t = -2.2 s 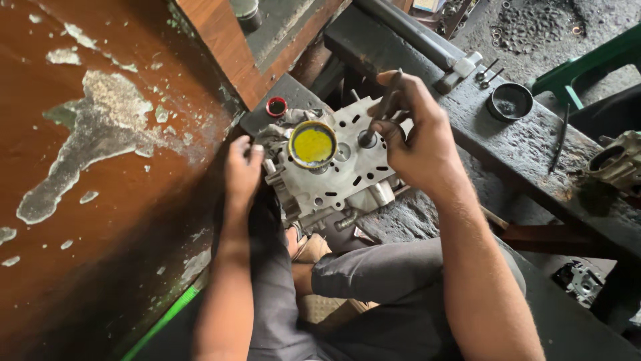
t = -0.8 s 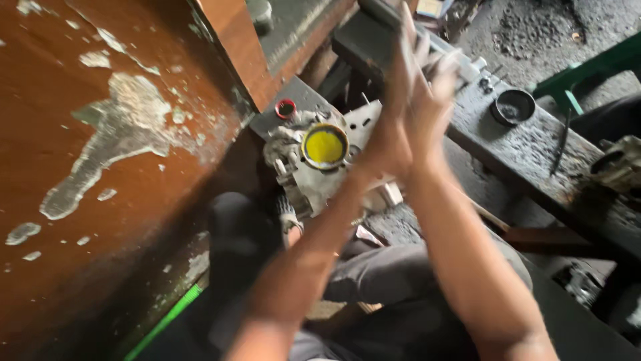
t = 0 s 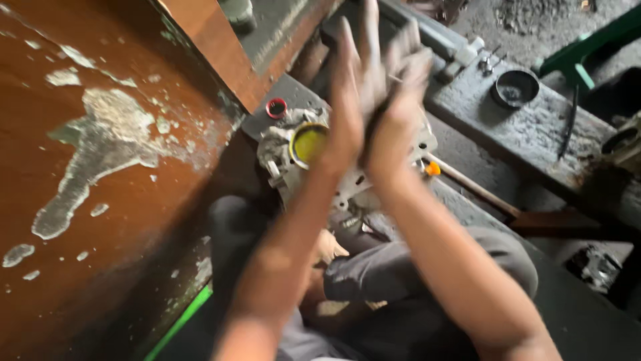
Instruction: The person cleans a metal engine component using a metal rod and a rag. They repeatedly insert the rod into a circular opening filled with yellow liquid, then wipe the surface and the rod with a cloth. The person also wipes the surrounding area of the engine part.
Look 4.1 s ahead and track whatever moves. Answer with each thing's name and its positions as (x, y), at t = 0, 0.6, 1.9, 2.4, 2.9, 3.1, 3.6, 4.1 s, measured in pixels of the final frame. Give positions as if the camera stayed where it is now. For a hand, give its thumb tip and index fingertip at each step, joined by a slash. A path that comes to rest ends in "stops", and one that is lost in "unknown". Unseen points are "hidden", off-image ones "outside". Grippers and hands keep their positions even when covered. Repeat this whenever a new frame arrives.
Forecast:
dark metal rod (valve lapping stick): (399, 82) (393, 102) (389, 103) (397, 86) (400, 97) (401, 103) (393, 78) (376, 108)
left hand: (381, 154)/(377, 93) (366, 45)/(394, 10) (389, 142)/(379, 73) (404, 162)/(385, 94) (371, 54)/(374, 10) (398, 141)/(382, 81) (401, 114)/(389, 57) (271, 177)/(260, 134)
right hand: (437, 58)/(415, 46) (412, 98)/(398, 80) (475, 7)/(454, 1) (428, 40)/(431, 18) (403, 66)/(389, 70) (460, 12)/outside (437, 52)/(428, 24) (388, 23)/(381, 49)

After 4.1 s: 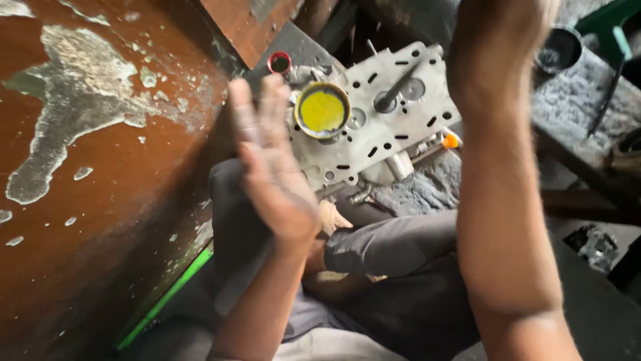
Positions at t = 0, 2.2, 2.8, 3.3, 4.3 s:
dark metal rod (valve lapping stick): (407, 78) (403, 81) (432, 52) (417, 74) (408, 77)
left hand: (281, 155)/(270, 104) (215, 135)/(246, 101) (451, 98)/(446, 47) (357, 220)/(344, 152) (239, 150)/(249, 147)
right hand: outside/(420, 3) (444, 3)/(418, 62) unknown

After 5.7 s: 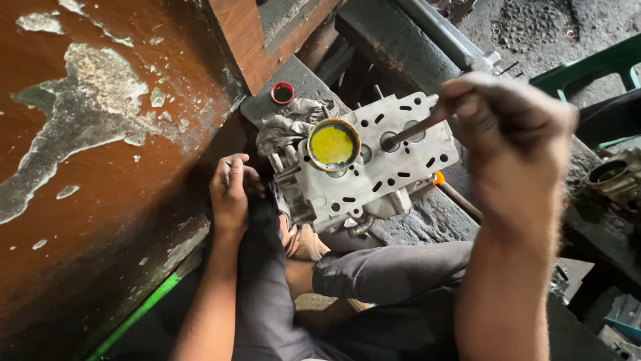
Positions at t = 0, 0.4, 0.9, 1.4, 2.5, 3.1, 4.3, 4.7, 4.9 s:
dark metal rod (valve lapping stick): (433, 120) (424, 112) (432, 106) (433, 113) (423, 125) (411, 126) (445, 132) (456, 135) (439, 129)
right hand: (453, 106)/(456, 87) (465, 124)/(466, 103) (438, 91)/(428, 86) (455, 118)/(467, 93) (451, 117)/(446, 104) (459, 67)/(462, 96) (437, 92)/(426, 94) (431, 110)/(433, 103) (431, 116)/(429, 102)

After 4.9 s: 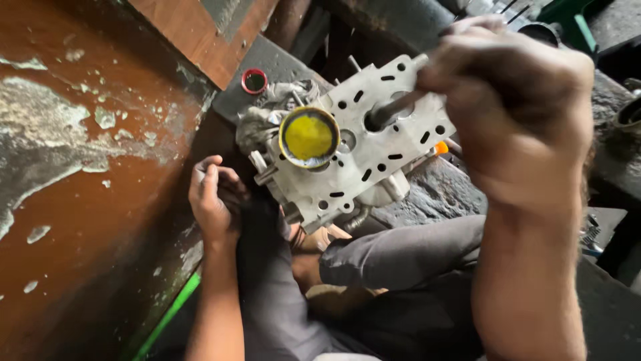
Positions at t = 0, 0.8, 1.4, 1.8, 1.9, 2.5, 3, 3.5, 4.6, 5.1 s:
dark metal rod (valve lapping stick): (419, 94) (410, 85) (413, 69) (419, 75) (424, 79) (418, 88) (429, 69) (427, 67) (414, 86) (432, 83)
left hand: (208, 160)/(216, 152) (306, 237)/(279, 212) (345, 243)/(315, 203) (359, 248)/(332, 204) (370, 259)/(344, 211) (427, 179)/(352, 120) (427, 169)/(356, 113) (421, 164)/(356, 103) (356, 207)/(360, 125) (351, 154)/(364, 96)
right hand: (409, 79)/(403, 61) (382, 105)/(407, 44) (381, 102)/(417, 65) (393, 89)/(423, 72) (403, 93)/(428, 72) (401, 105)/(427, 45) (410, 85)/(449, 38) (411, 90)/(437, 43) (403, 100)/(427, 44) (410, 94)/(440, 51)

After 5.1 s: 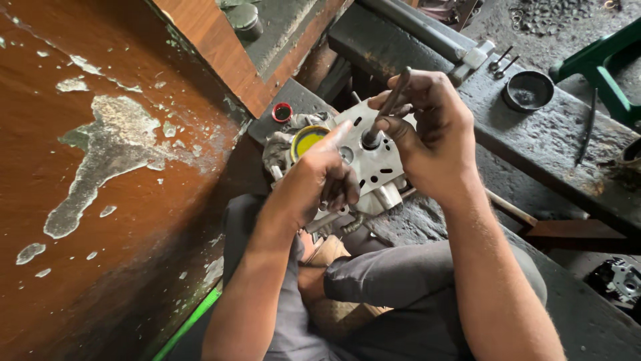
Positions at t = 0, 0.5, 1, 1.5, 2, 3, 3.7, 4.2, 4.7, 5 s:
dark metal rod (valve lapping stick): (389, 105) (381, 94) (377, 99) (368, 106) (361, 111) (355, 118) (346, 121) (361, 121) (365, 113) (352, 109)
left hand: (336, 160)/(352, 120) (350, 169)/(349, 128) (311, 169)/(304, 107) (252, 157)/(235, 141) (268, 166)/(270, 146) (280, 155)/(275, 149) (283, 155)/(261, 146) (270, 165)/(268, 167) (269, 165)/(266, 162) (274, 165)/(259, 157)
right hand: (374, 113)/(390, 83) (376, 108)/(382, 83) (380, 114)/(378, 85) (365, 124)/(372, 72) (351, 116)/(374, 71) (348, 113)/(363, 83) (343, 117)/(360, 74) (352, 121)/(372, 74) (346, 117)/(376, 78) (343, 76)/(368, 61)

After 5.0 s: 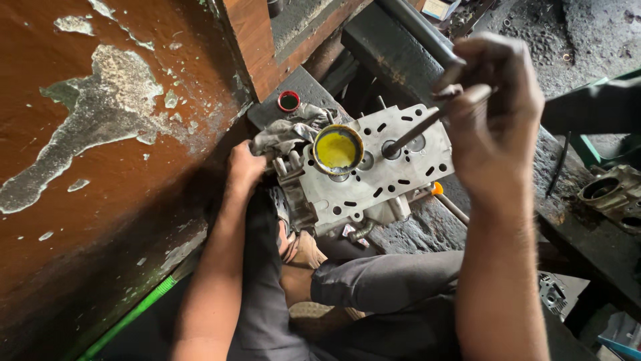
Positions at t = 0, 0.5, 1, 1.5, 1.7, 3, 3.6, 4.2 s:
dark metal rod (valve lapping stick): (429, 120) (425, 124) (445, 104) (399, 123) (453, 118) (425, 130) (432, 116) (452, 121)
left hand: (277, 156)/(260, 146) (350, 160)/(321, 116) (495, 101)/(475, 29) (497, 41)/outside (518, 175)/(462, 69) (265, 176)/(275, 145) (413, 124)/(423, 81) (468, 128)/(464, 69)
right hand: (435, 85)/(455, 75) (555, 9)/(462, 45) (482, 70)/(456, 78) (481, 81)/(452, 75) (545, 38)/(518, 31) (507, 32)/(461, 104) (531, 47)/(457, 60) (510, 83)/(487, 51)

